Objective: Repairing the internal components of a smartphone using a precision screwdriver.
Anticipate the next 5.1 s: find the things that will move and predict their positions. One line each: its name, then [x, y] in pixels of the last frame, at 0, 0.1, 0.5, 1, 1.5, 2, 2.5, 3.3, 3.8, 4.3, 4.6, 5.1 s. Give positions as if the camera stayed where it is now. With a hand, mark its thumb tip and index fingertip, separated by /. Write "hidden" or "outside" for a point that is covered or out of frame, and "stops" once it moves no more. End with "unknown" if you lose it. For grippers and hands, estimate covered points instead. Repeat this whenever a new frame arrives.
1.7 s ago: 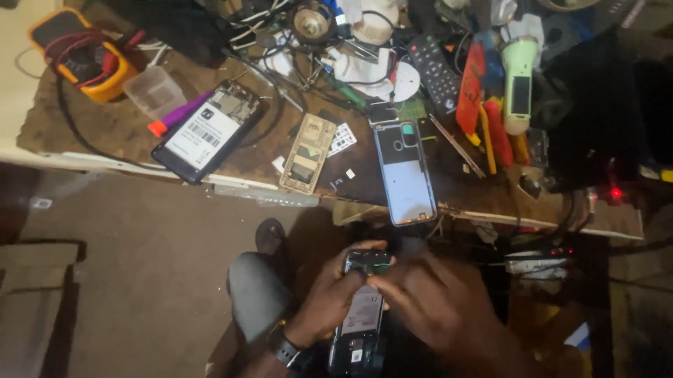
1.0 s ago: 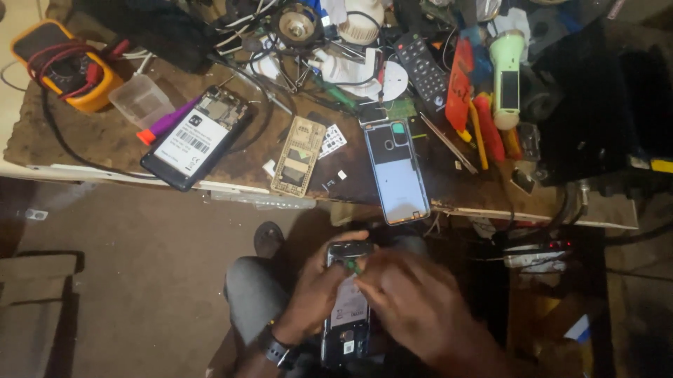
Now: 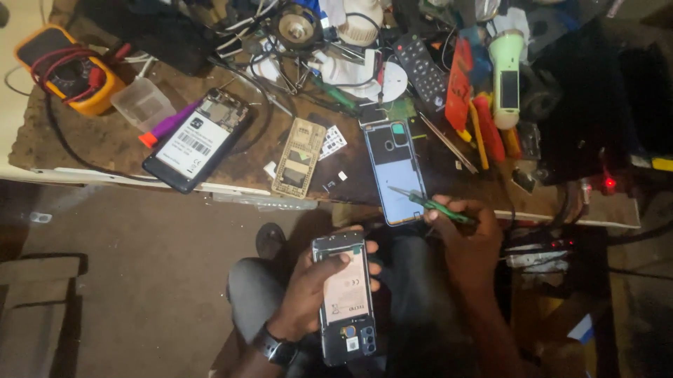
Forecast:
green precision screwdriver: [433, 206] [431, 202] [440, 223] [425, 251] [425, 252] [425, 258] [427, 255] [423, 263] [409, 272] [410, 272] [422, 269] [425, 260]
right hand: [432, 213]/[450, 209] [430, 209]/[447, 206] [444, 232]/[456, 224] [434, 258]/[444, 252] [434, 257]/[444, 251] [432, 267]/[447, 255] [432, 267]/[449, 254] [427, 273]/[442, 259] [414, 280]/[429, 269] [417, 279]/[430, 270] [429, 278]/[442, 271] [430, 272]/[445, 264]

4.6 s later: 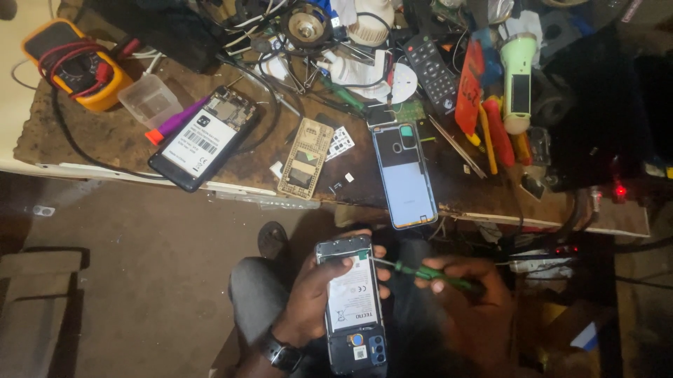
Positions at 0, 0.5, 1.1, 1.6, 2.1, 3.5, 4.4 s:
green precision screwdriver: [429, 274] [433, 266] [434, 267] [436, 268] [438, 272] [408, 269] [414, 266]
left hand: [349, 261]/[369, 234] [350, 262]/[371, 235] [351, 262]/[372, 235] [352, 264]/[372, 236] [355, 268]/[373, 237] [362, 270]/[375, 242] [358, 266]/[372, 240]
right hand: [436, 283]/[450, 277] [438, 278]/[453, 270] [438, 279]/[453, 271] [440, 280]/[456, 273] [440, 282]/[457, 278] [409, 275]/[408, 265] [400, 275]/[407, 257]

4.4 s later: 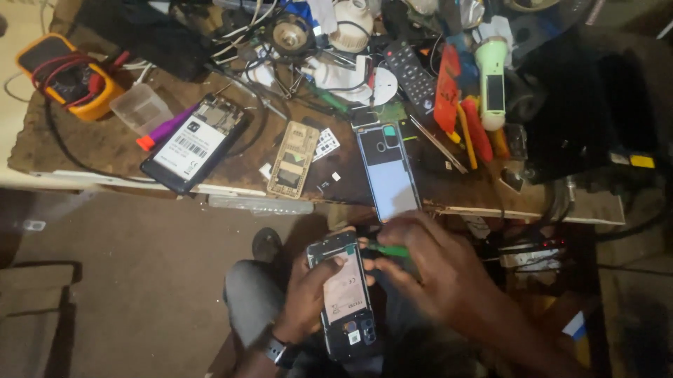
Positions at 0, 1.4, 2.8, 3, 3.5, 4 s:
opened smartphone with white battery and blue camera module: [343, 296] [340, 293] [328, 282] [326, 280] [370, 291] [385, 314]
green precision screwdriver: [391, 251] [391, 255] [437, 182] stops
left hand: [342, 257]/[356, 233] [340, 256]/[354, 233] [308, 246]/[321, 218] [303, 244]/[324, 219] [335, 260]/[334, 229] [404, 348]/[404, 268]
right hand: [379, 260]/[385, 244] [383, 264]/[385, 244] [451, 197]/[444, 188] [448, 209]/[449, 207] [403, 304]/[401, 285] [402, 298]/[390, 288]

